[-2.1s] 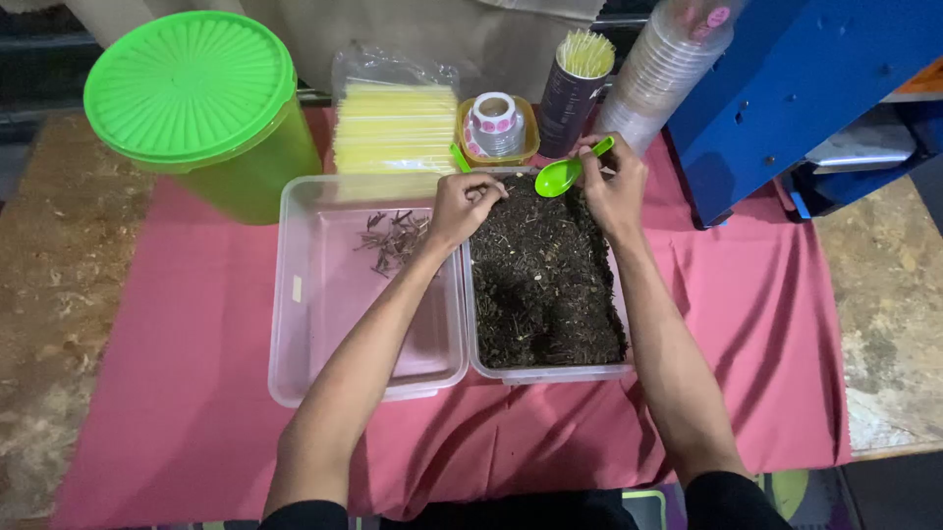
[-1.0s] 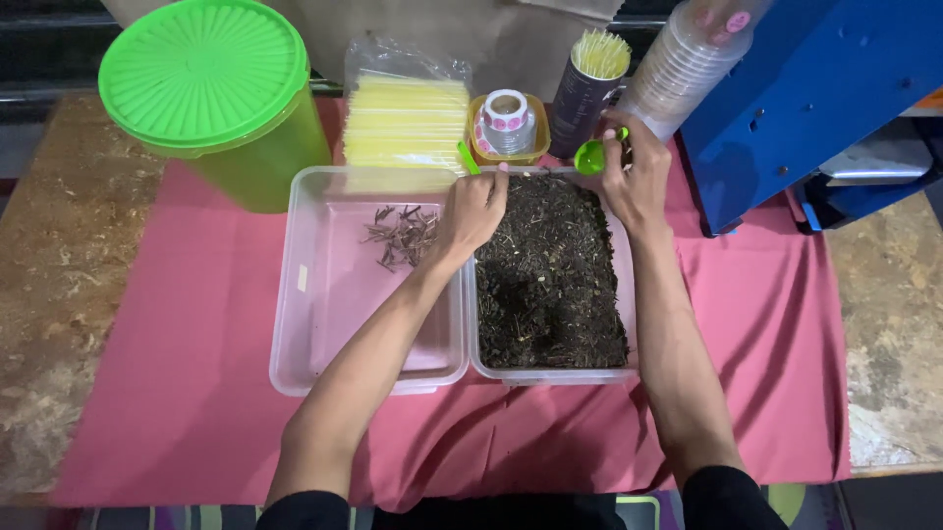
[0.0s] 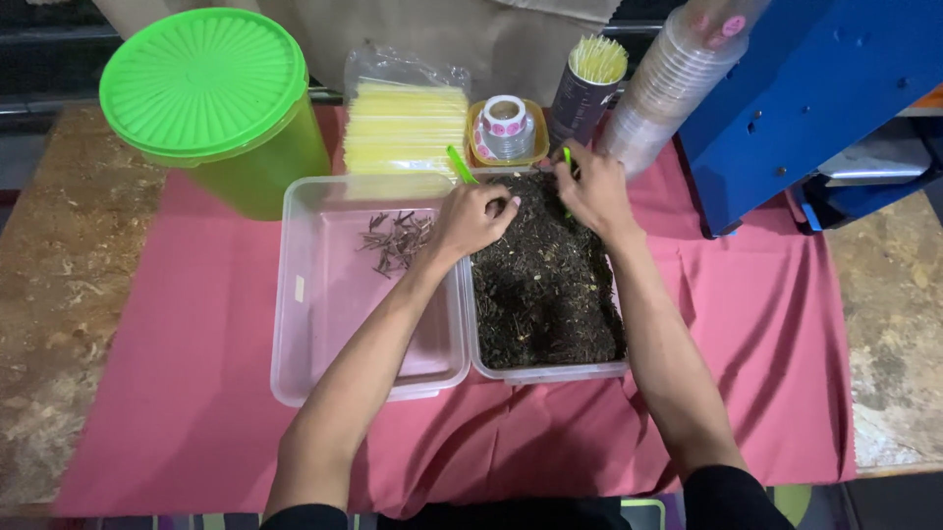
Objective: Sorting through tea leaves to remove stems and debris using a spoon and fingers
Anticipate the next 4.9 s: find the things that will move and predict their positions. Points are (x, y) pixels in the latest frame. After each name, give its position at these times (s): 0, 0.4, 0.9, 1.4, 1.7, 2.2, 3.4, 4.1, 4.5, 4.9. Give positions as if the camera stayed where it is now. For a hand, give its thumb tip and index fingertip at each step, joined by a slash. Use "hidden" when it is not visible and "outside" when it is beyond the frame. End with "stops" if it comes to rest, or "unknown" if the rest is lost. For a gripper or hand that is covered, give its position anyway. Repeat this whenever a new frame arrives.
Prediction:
green plastic spoon: (569, 184) (564, 190) (559, 194) (572, 225) (555, 213) (572, 182) (552, 202) (565, 178) (558, 229) (550, 211)
left hand: (518, 205)/(510, 213) (512, 202)/(510, 209) (511, 200)/(511, 207) (512, 200)/(510, 209) (514, 200)/(510, 208) (510, 200)/(510, 208) (508, 217)/(516, 211) (496, 201)/(514, 191) stops
right hand: (556, 168)/(554, 166) (561, 171)/(550, 171) (562, 172)/(551, 169) (559, 190)/(562, 192) (549, 183)/(549, 186) (583, 149)/(580, 158) (548, 180)/(548, 197) (567, 159)/(572, 172) (546, 194)/(556, 203) (553, 177)/(551, 191)

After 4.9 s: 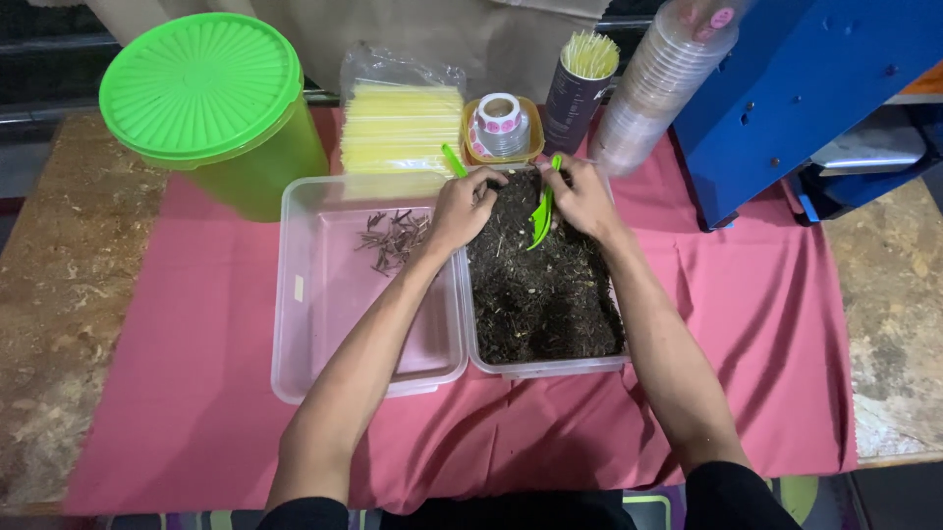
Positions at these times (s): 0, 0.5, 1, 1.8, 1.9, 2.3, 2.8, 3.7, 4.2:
green plastic spoon: (545, 206) (549, 185) (547, 177) (534, 177) (532, 181) (537, 181) (538, 181) (542, 177) (544, 173)
left hand: (493, 197)/(509, 187) (490, 196)/(502, 187) (487, 190)/(492, 186) (489, 189)/(492, 186) (489, 190)/(493, 188) (483, 192)/(488, 204) (499, 203)/(493, 199) (502, 198)/(504, 196) (504, 195)/(505, 194)
right hand: (547, 172)/(545, 186) (570, 148)/(562, 164) (568, 146)/(563, 157) (559, 148)/(553, 157) (553, 149)/(548, 163) (559, 147)/(559, 162) (556, 150)/(555, 160) (564, 147)/(559, 160) (564, 146)/(561, 155)

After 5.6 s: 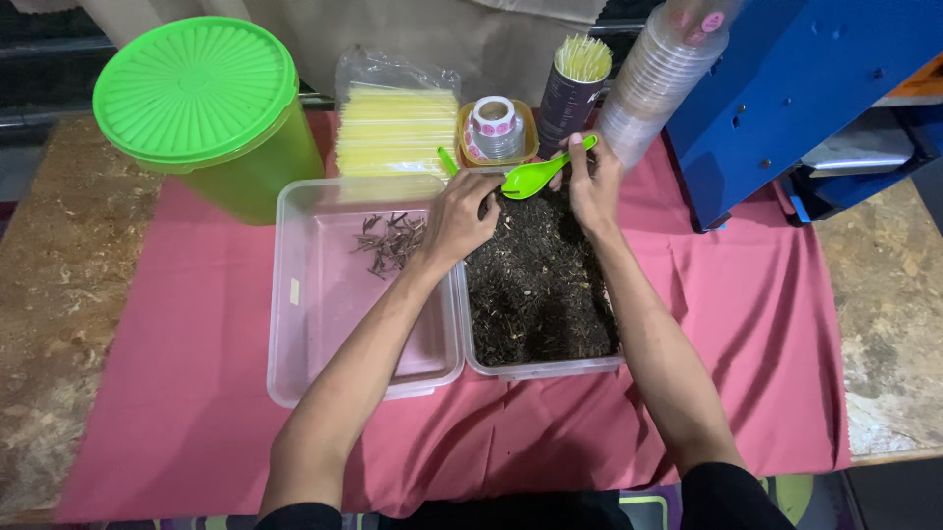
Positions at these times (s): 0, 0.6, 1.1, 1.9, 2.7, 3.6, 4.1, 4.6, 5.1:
green plastic spoon: (542, 172) (548, 173) (550, 174) (544, 178) (544, 177) (545, 179) (578, 162) (578, 149) (568, 193)
left hand: (492, 195)/(505, 185) (501, 197)/(509, 188) (505, 198)/(513, 189) (497, 190)/(501, 187) (454, 178)/(456, 173) (396, 230)/(403, 221) (473, 197)/(476, 190) (490, 192)/(496, 190) (494, 201)/(498, 197)
right hand: (579, 135)/(563, 145) (587, 134)/(571, 144) (588, 134)/(572, 145) (578, 139)/(563, 150) (577, 137)/(563, 147) (577, 139)/(563, 150) (603, 125)/(599, 129) (573, 150)/(573, 151) (562, 159)/(564, 162)

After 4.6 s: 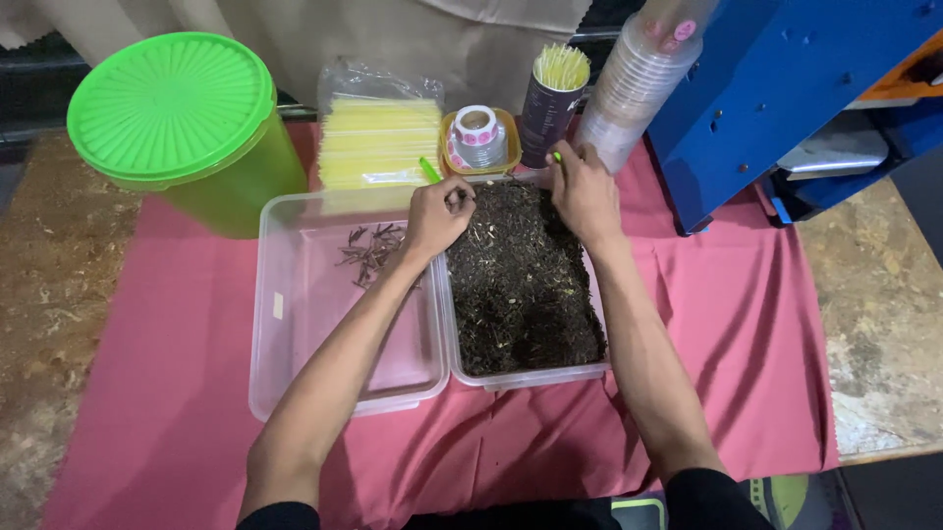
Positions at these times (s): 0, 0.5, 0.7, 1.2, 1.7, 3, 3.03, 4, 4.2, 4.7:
green plastic spoon: (557, 159) (549, 203) (534, 215) (539, 183) (541, 194) (545, 205) (545, 204) (538, 205) stops
right hand: (551, 161)/(552, 161) (541, 169)/(544, 172) (513, 177)/(517, 182) (558, 148)/(545, 147) (550, 153)/(544, 160) (554, 157)/(555, 177) (553, 158)/(554, 177) (538, 178)/(536, 175) (542, 182)/(536, 174) (539, 188)/(532, 178)

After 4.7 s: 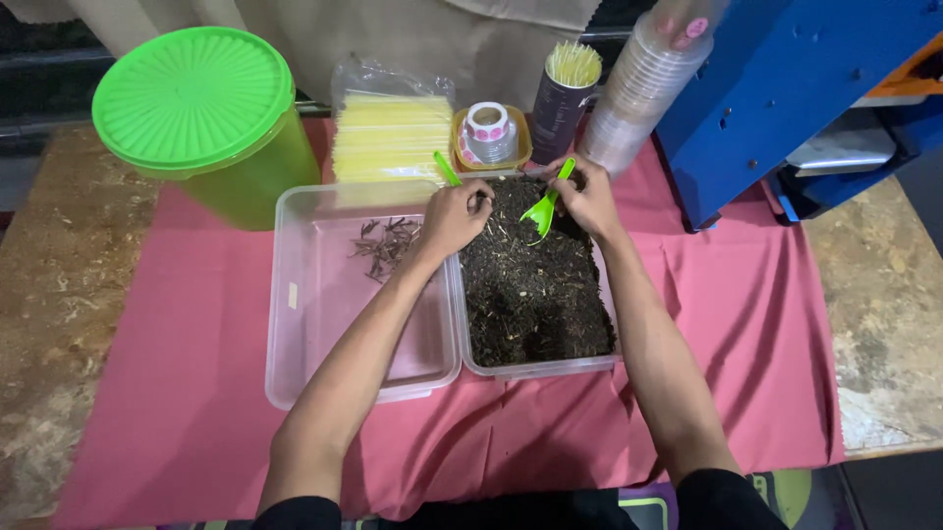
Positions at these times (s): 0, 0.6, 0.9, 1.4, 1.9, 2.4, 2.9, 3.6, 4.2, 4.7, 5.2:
green plastic spoon: (548, 202) (563, 179) (559, 192) (542, 201) (540, 203) (542, 202) (547, 206) (547, 206) (553, 212) (551, 200) (545, 205)
left hand: (492, 207)/(495, 203) (476, 202)/(488, 195) (477, 207)/(490, 201) (488, 202)/(494, 197) (488, 207)/(496, 204) (490, 196)/(494, 194) stops
right hand: (552, 180)/(545, 171) (565, 166)/(555, 156) (569, 167)/(559, 151) (556, 172)/(547, 153) (551, 173)/(546, 151) (549, 176)/(546, 153) (554, 182)/(551, 163) (555, 180)/(551, 162) (563, 181)/(561, 162) (568, 175)/(566, 154) (549, 180)/(545, 156)

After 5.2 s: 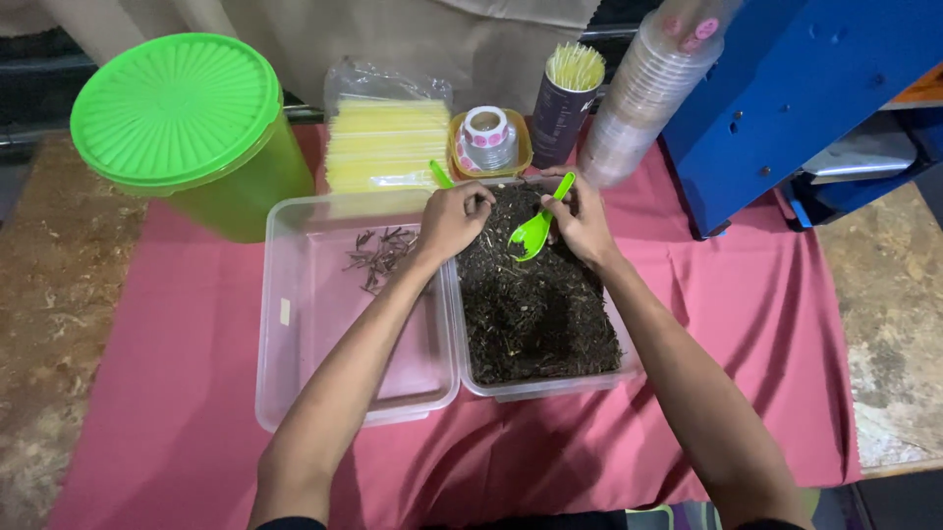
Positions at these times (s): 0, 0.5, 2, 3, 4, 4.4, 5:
green plastic spoon: (542, 219) (542, 206) (554, 221) (526, 238) (526, 247) (568, 212) (540, 216)
left hand: (488, 209)/(495, 207) (477, 202)/(488, 197) (488, 212)/(493, 208) (491, 220)/(497, 215) (485, 222)/(491, 222) (524, 245)/(528, 250) (481, 215)/(489, 212)
right hand: (546, 193)/(543, 168) (547, 192)/(534, 164) (552, 199)/(551, 189) (512, 242)/(511, 241) (535, 230)/(531, 231) (571, 205)/(571, 203) (542, 211)/(541, 209)

